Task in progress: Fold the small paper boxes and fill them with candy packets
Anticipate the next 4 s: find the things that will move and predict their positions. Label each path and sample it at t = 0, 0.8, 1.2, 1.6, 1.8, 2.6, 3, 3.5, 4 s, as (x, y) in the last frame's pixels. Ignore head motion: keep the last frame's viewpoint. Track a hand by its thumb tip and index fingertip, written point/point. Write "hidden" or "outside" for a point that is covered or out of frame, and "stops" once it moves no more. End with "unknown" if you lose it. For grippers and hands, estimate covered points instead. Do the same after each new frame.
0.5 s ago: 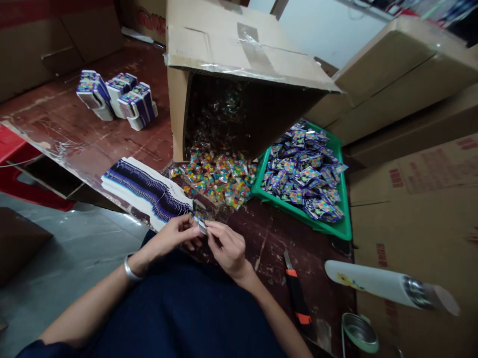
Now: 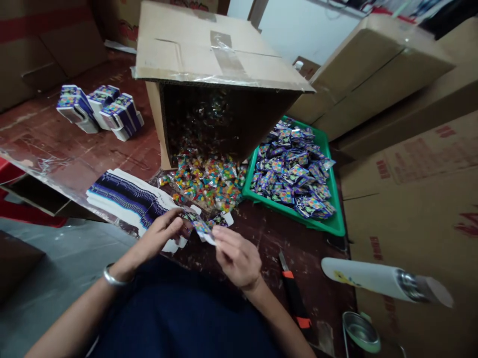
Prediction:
small purple printed paper box: (202, 229) (199, 233) (204, 228) (199, 239) (195, 240) (182, 255) (155, 267) (184, 230) (183, 227)
left hand: (233, 225)/(236, 217) (248, 240)/(248, 240) (247, 233)/(240, 213) (245, 237)/(241, 226) (240, 237)/(234, 222) (228, 245)/(225, 234) (196, 264)/(211, 252) (227, 233)/(230, 224) (228, 230)/(227, 211)
right hand: (261, 249)/(256, 246) (250, 236)/(256, 230) (253, 224)/(256, 216) (250, 225)/(249, 228) (243, 224)/(247, 225) (229, 210)/(228, 212) (223, 197)/(217, 193) (238, 205)/(241, 200) (234, 221)/(236, 211)

